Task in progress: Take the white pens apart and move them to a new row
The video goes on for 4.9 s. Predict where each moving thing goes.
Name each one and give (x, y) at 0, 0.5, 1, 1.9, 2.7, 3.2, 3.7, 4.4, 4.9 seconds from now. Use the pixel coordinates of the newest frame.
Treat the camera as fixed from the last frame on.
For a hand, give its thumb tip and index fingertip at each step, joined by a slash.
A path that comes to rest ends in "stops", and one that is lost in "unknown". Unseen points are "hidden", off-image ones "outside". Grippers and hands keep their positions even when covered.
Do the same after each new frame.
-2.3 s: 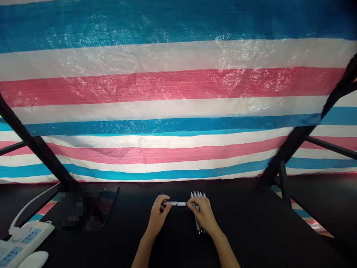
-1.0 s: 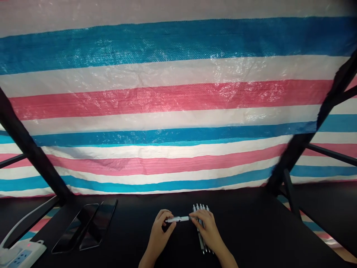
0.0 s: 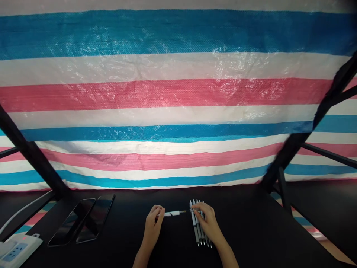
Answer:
white pen with grey grip: (173, 214) (172, 213) (174, 212) (178, 214) stops
left hand: (164, 208)/(164, 219) (163, 207)/(163, 218) (164, 207)/(163, 218) (169, 210)/(168, 218) (170, 214)/(172, 214) (170, 212)/(171, 208) (168, 210)/(166, 201) (167, 209)/(169, 209) (169, 212)/(171, 207)
right hand: (195, 208)/(191, 209) (197, 209)/(193, 209) (197, 209)/(193, 208) (189, 212)/(184, 212) (185, 215)/(184, 216) (185, 214)/(183, 216) (186, 213)/(184, 216) (185, 213)/(184, 214) (187, 213)/(185, 220)

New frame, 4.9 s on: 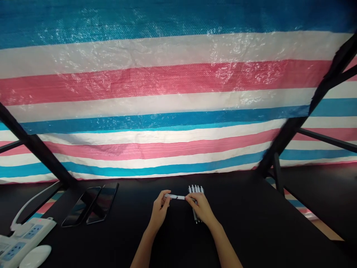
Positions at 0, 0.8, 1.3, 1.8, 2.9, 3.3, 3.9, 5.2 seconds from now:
white pen with grey grip: (180, 197) (179, 198) (180, 199) (179, 197) (180, 197) (181, 199) (178, 196) (171, 210)
right hand: (186, 196)/(184, 202) (185, 197)/(184, 197) (185, 195)/(186, 204) (185, 196)/(183, 199) (187, 195)/(185, 199) (186, 194)/(188, 207) (188, 195)/(187, 200) (200, 185)/(195, 194)

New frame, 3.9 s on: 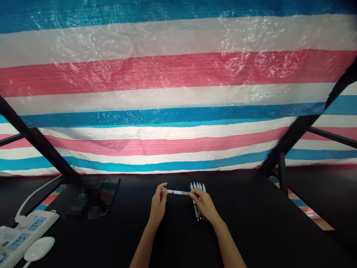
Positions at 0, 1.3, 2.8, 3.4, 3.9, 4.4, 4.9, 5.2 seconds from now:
white pen with grey grip: (180, 193) (172, 207) (168, 205) (168, 203) (156, 197) (161, 199) (163, 201) (163, 201)
white pen with grey grip: (195, 202) (195, 202) (195, 202) (195, 202) (195, 202) (195, 202) (193, 201) (193, 192)
left hand: (166, 189)/(167, 184) (171, 189)/(171, 182) (170, 186)/(170, 179) (171, 186)/(169, 178) (161, 188)/(160, 177) (163, 191)/(163, 186) stops
right hand: (190, 192)/(189, 198) (203, 183)/(197, 192) (218, 185)/(217, 189) (218, 185)/(217, 189) (215, 182)/(212, 187) (192, 193)/(196, 198) (190, 195)/(193, 198) (191, 188)/(192, 192)

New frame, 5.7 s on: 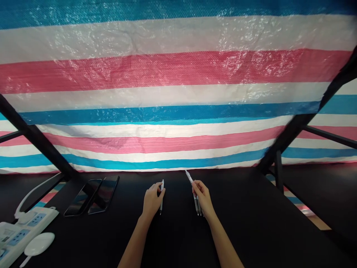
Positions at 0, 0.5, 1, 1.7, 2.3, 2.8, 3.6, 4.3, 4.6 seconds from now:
white pen with grey grip: (194, 185) (181, 195) (182, 197) (178, 189) (180, 191) (179, 190) (178, 190) (174, 189) (171, 189)
left hand: (164, 188)/(164, 184) (169, 192)/(173, 186) (171, 193)/(174, 191) (163, 188)/(165, 190) (166, 188)/(168, 191) (165, 188)/(168, 191) (164, 187)/(167, 191) (162, 186)/(163, 192) (161, 185)/(160, 193)
right hand: (192, 183)/(191, 185) (181, 192)/(183, 203) (182, 190)/(183, 205) (189, 185)/(186, 194) (190, 184)/(188, 179) (189, 186)/(186, 179) (186, 188)/(184, 179) (192, 187)/(188, 187) (195, 187)/(192, 187)

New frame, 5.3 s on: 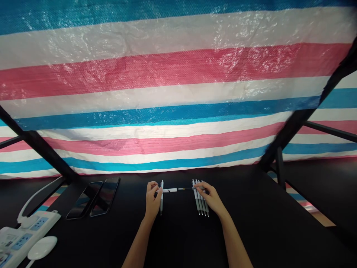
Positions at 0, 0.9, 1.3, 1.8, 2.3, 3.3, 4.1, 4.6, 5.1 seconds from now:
white pen with grey grip: (172, 190) (178, 191) (179, 192) (180, 192) (179, 190) stops
left hand: (160, 186)/(160, 194) (166, 189)/(167, 193) (167, 190)/(168, 192) (169, 190)/(170, 188) stops
right hand: (197, 187)/(193, 187) (186, 190)/(183, 189) (185, 193)/(183, 191) (185, 190)/(184, 198) (186, 193)/(185, 191) (187, 190)/(185, 184) (189, 190)/(187, 189) (190, 186)/(189, 196) (188, 189)/(187, 190)

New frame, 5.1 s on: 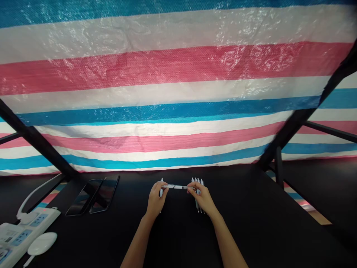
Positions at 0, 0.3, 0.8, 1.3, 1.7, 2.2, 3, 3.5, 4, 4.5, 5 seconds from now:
white pen with grey grip: (180, 187) (180, 188) (180, 188) (168, 189) (167, 192) (164, 196) (165, 199) (162, 198) (162, 201) stops
left hand: (166, 187)/(168, 186) (167, 187)/(168, 186) (167, 188)/(167, 186) (161, 182)/(156, 173) (157, 181)/(157, 174) (158, 181)/(152, 173) (160, 182)/(160, 176) (158, 182)/(156, 174) (159, 182)/(160, 178) (160, 182)/(159, 174) (161, 182)/(162, 179)
right hand: (188, 187)/(187, 188) (189, 186)/(187, 190) (189, 186)/(189, 192) (175, 196)/(176, 197) (189, 183)/(187, 189) (211, 176)/(207, 181) (210, 177)/(206, 182) (215, 176)/(210, 181) stops

